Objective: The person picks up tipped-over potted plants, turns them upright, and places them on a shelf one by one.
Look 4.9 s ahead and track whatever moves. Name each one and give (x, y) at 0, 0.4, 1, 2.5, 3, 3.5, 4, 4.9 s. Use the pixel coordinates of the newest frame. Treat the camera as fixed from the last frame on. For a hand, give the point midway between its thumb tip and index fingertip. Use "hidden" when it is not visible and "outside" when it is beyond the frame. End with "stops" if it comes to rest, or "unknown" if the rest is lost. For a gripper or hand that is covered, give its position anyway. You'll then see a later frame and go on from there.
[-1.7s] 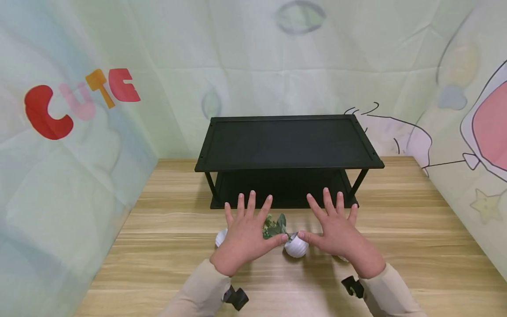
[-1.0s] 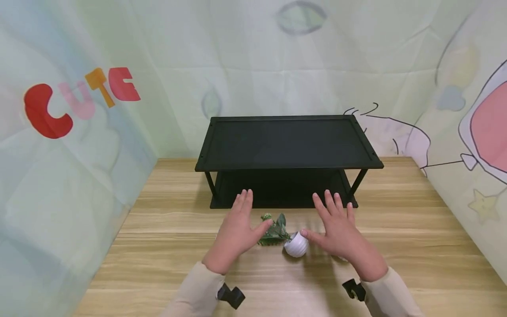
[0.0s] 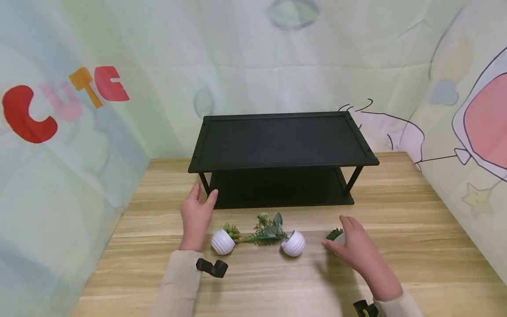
left hand: (199, 185) (196, 179) (197, 174) stops
right hand: (323, 226) (330, 234) (330, 238) (330, 238) (331, 237) (329, 241) stops

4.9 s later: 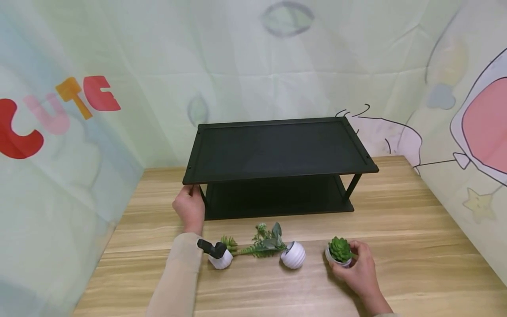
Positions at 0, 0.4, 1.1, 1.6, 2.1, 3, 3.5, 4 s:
green rosette succulent in white pot: (339, 253) (340, 253) (340, 252) (339, 243) (342, 226) (347, 201) (348, 190) (348, 179)
right hand: (330, 254) (329, 254) (328, 253) (328, 245) (331, 228) (337, 203) (338, 193) (338, 181)

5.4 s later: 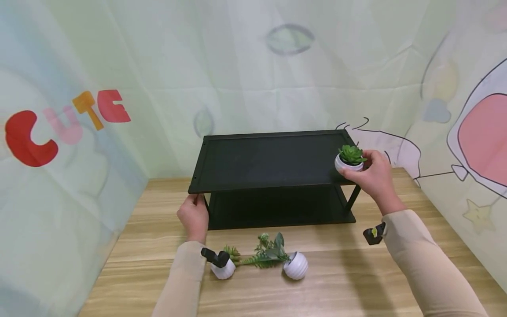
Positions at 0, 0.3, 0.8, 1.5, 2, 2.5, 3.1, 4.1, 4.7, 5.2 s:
right hand: (340, 163) (338, 163) (338, 165) (337, 163) (339, 161) (352, 158) (346, 170) (320, 208) (300, 225) (291, 239)

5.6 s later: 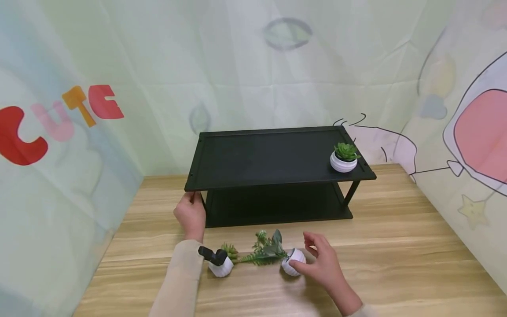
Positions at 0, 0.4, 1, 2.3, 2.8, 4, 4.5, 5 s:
right hand: (286, 246) (286, 253) (284, 257) (281, 260) (282, 261) (284, 265) stops

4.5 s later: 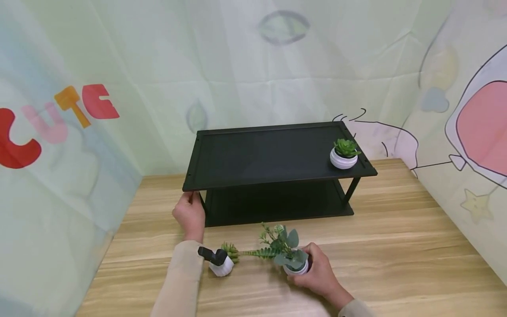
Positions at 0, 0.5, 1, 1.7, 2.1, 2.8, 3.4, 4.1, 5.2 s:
leafy fern plant in white pot: (293, 257) (294, 259) (294, 260) (294, 259) (294, 259) (296, 253) (294, 246) (294, 234) (296, 215)
right hand: (284, 264) (284, 265) (284, 265) (282, 261) (283, 263) (286, 258) (286, 251) (287, 243) (288, 224)

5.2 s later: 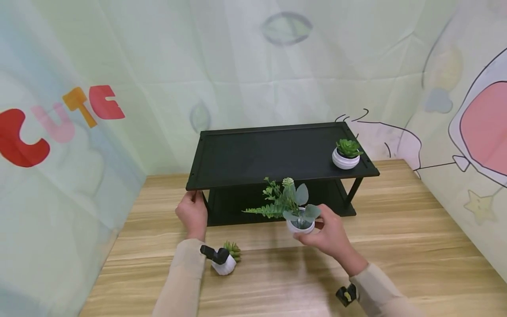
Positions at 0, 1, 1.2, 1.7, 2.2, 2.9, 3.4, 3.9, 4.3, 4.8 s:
leafy fern plant in white pot: (298, 215) (298, 197) (298, 192) (298, 181) (297, 172) (294, 157) (292, 154) stops
right hand: (291, 223) (292, 204) (292, 200) (290, 189) (289, 180) (287, 165) (284, 163) (283, 162) (282, 161) (286, 160)

